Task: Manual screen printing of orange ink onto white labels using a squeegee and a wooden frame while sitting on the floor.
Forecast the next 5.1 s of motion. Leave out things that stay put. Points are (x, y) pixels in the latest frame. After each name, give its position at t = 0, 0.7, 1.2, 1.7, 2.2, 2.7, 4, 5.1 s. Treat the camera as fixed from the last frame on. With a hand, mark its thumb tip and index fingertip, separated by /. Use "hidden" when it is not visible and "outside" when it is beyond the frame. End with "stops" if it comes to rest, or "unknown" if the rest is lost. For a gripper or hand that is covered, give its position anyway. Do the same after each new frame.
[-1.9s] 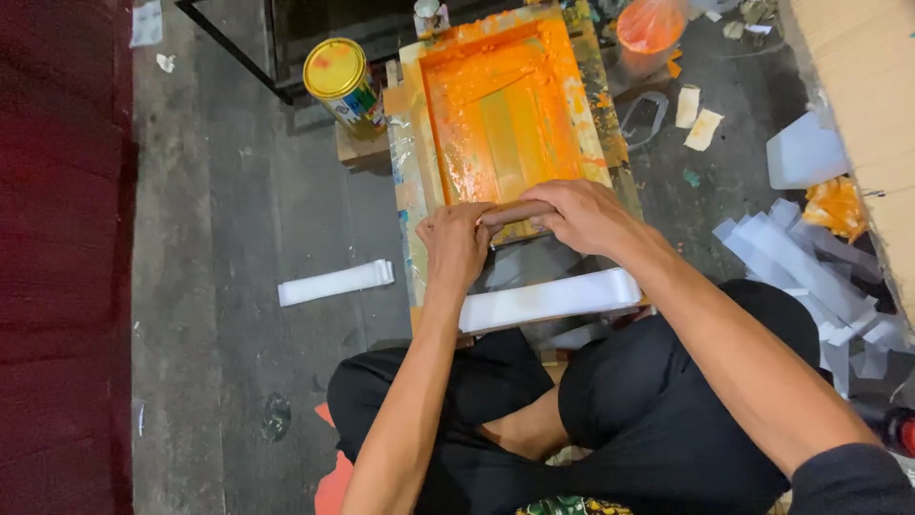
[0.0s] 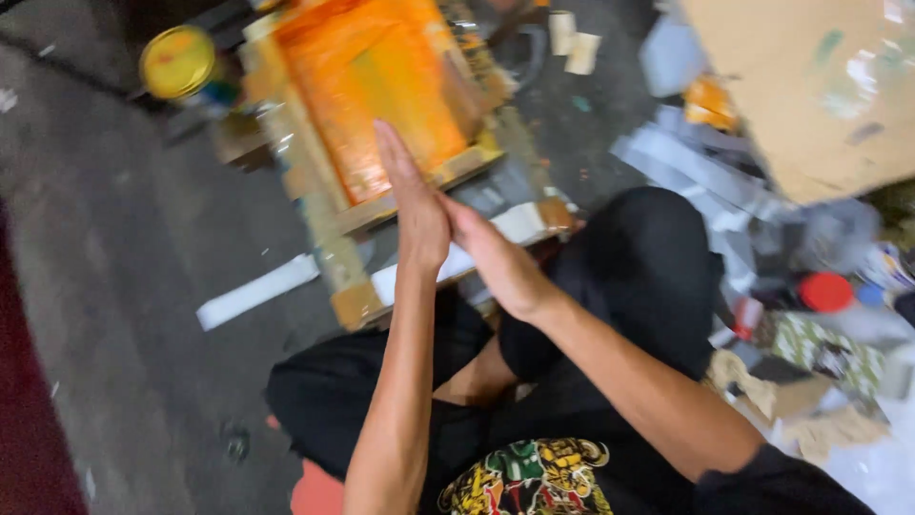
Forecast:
wooden screen frame with orange ink: (375, 97) (356, 78) (343, 52) (349, 54) (371, 84) (362, 90) stops
translucent white label strip: hidden hidden (402, 167) (397, 178) (402, 242) (319, 264) (271, 260) hidden
left hand: (404, 160)/(379, 122) (343, 212)/(310, 201) (284, 158)/(245, 141) (286, 158)/(250, 143) (353, 220)/(318, 205) (276, 219)/(325, 215) (230, 274)/(205, 274) (405, 276)/(371, 255)
right hand: (461, 209)/(430, 185) (437, 219)/(427, 214) (433, 215)/(420, 192) (443, 219)/(433, 207) (466, 222)/(442, 222) (332, 263)/(300, 241) (317, 236)/(326, 229) (485, 217)/(482, 203)

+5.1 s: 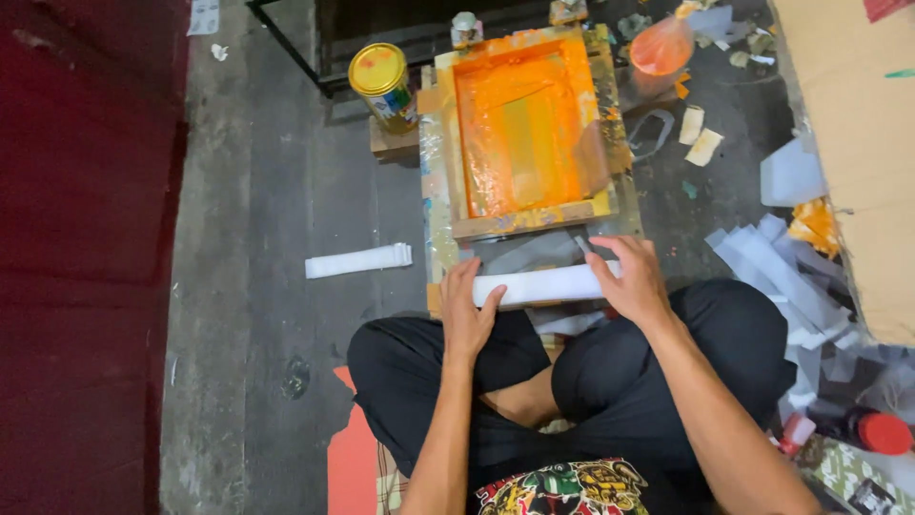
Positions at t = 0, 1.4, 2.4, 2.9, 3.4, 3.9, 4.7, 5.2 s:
wooden screen frame with orange ink: (522, 132) (522, 132) (514, 127) (513, 82) (517, 81) (515, 81) (516, 86) (518, 128)
translucent white label strip: hidden (534, 250) (553, 234) (516, 185) (523, 176) (520, 177) (519, 184) hidden
left hand: (504, 285)/(479, 258) (545, 260)/(538, 239) (452, 231)/(441, 214) (430, 152)/(408, 127) (434, 144)/(411, 118) (434, 145)/(411, 120) (438, 160)/(416, 134) (462, 230)/(443, 208)
right hand: (588, 256)/(589, 244) (574, 246)/(579, 242) (628, 247)/(607, 238) (555, 243)/(546, 230) (536, 247)/(525, 225) (535, 246)/(523, 222) (536, 249)/(524, 228) (560, 296)/(548, 258)

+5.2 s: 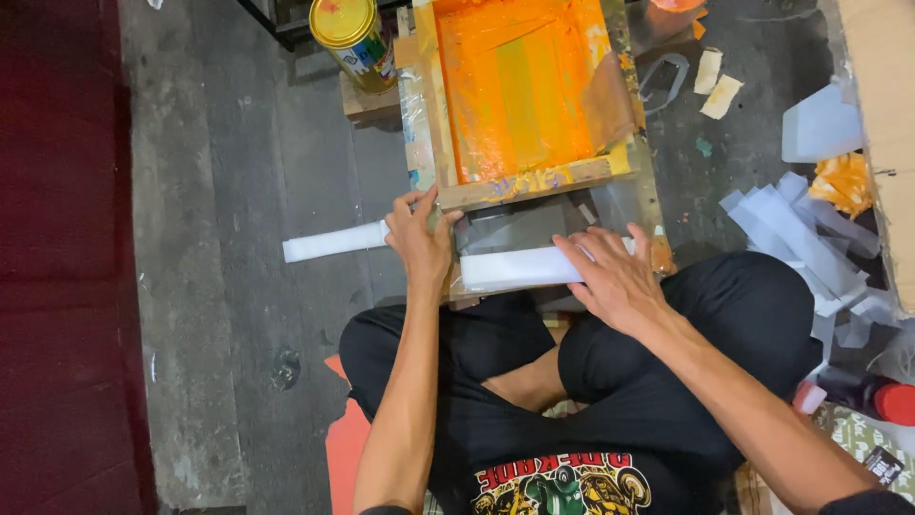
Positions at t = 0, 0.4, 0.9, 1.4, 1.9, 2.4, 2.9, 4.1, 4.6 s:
wooden squeegee: (609, 100) (609, 100) (609, 100) (609, 100) (609, 100) (609, 100) (609, 100) (606, 119) (507, 66)
left hand: (461, 211)/(438, 187) (462, 219)/(442, 191) (499, 278)/(498, 260) (494, 280)/(499, 268) (507, 294)/(494, 262) (508, 289)/(483, 244) (496, 268)/(487, 244) (502, 218)/(484, 191) (478, 93)/(470, 55)
right hand: (573, 282)/(559, 241) (577, 285)/(563, 260) (606, 270)/(599, 243) (609, 263)/(598, 241) (592, 288)/(603, 257) (601, 277)/(606, 226) (620, 256)/(599, 234) (600, 164)/(638, 142) (526, 86)/(521, 65)

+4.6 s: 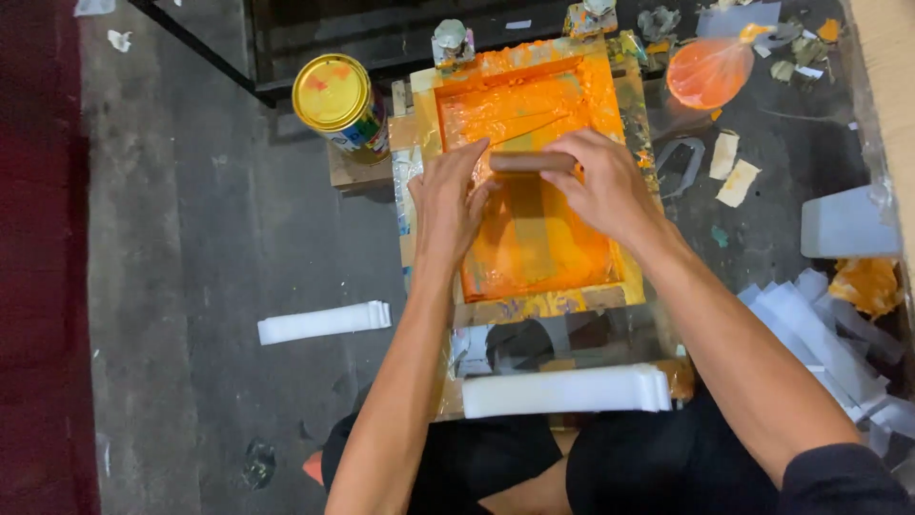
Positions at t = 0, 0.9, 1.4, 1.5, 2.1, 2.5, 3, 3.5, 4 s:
wooden squeegee: (532, 163) (550, 309) (550, 308) (551, 307) (528, 181) (533, 191) (554, 314) (554, 318) (550, 291)
left hand: (496, 184)/(489, 144) (512, 307)/(525, 286) (526, 310)/(521, 292) (525, 309)/(523, 291) (491, 197)/(503, 178) (495, 197)/(509, 179) (512, 311)/(527, 292) (513, 316)/(523, 301) (505, 285)/(518, 269)
right hand: (551, 180)/(546, 157) (580, 311)/(568, 293) (573, 309)/(569, 283) (574, 310)/(569, 282) (555, 186)/(543, 165) (561, 194)/(546, 172) (585, 312)/(571, 296) (576, 317)/(571, 302) (582, 282)/(565, 265)

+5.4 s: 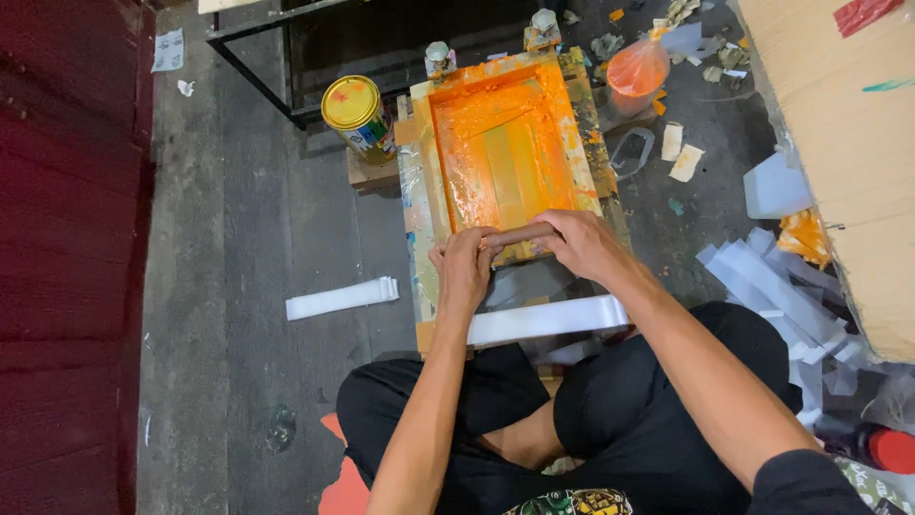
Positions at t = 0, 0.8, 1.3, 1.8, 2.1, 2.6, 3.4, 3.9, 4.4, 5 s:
wooden squeegee: (519, 235) (515, 210) (496, 136) (518, 226) (521, 244) (521, 247) (491, 124) (508, 181) (517, 242) (520, 245)
left hand: (492, 248)/(498, 234) (482, 220)/(492, 204) (471, 149)/(474, 130) (488, 238)/(495, 219) (488, 257)/(498, 237) (490, 256)/(496, 240) (463, 141)/(468, 121) (478, 194)/(489, 172) (490, 256)/(498, 235) (488, 259)/(496, 241)
right hand: (543, 237)/(535, 230) (542, 208)/(525, 193) (524, 140)/(508, 119) (545, 225)/(530, 211) (546, 242)/(536, 233) (544, 245)/(536, 235) (514, 128)/(502, 107) (539, 179)/(515, 167) (546, 243)/(534, 233) (542, 248)/(535, 238)

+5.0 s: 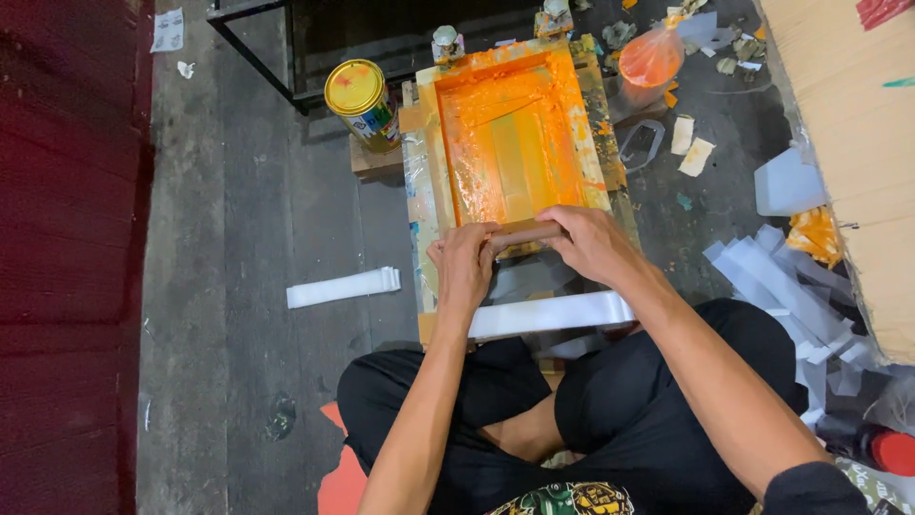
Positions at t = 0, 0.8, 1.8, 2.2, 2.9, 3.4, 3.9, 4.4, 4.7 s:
wooden squeegee: (525, 233) (498, 107) (524, 236) (522, 238) (506, 152) (504, 115) (523, 222) (525, 239) (525, 234)
left hand: (492, 248)/(501, 229) (469, 125)/(475, 101) (489, 251)/(500, 229) (490, 250)/(499, 229) (476, 171)/(481, 147) (473, 131)/(481, 107) (491, 235)/(502, 215) (491, 253)/(503, 231) (493, 248)/(503, 228)
right hand: (547, 237)/(541, 227) (524, 112)/(507, 90) (551, 235)/(533, 226) (550, 235)/(531, 224) (534, 152)/(515, 142) (531, 117)/(511, 103) (549, 220)/(534, 213) (551, 238)/(540, 236) (550, 231)/(539, 230)

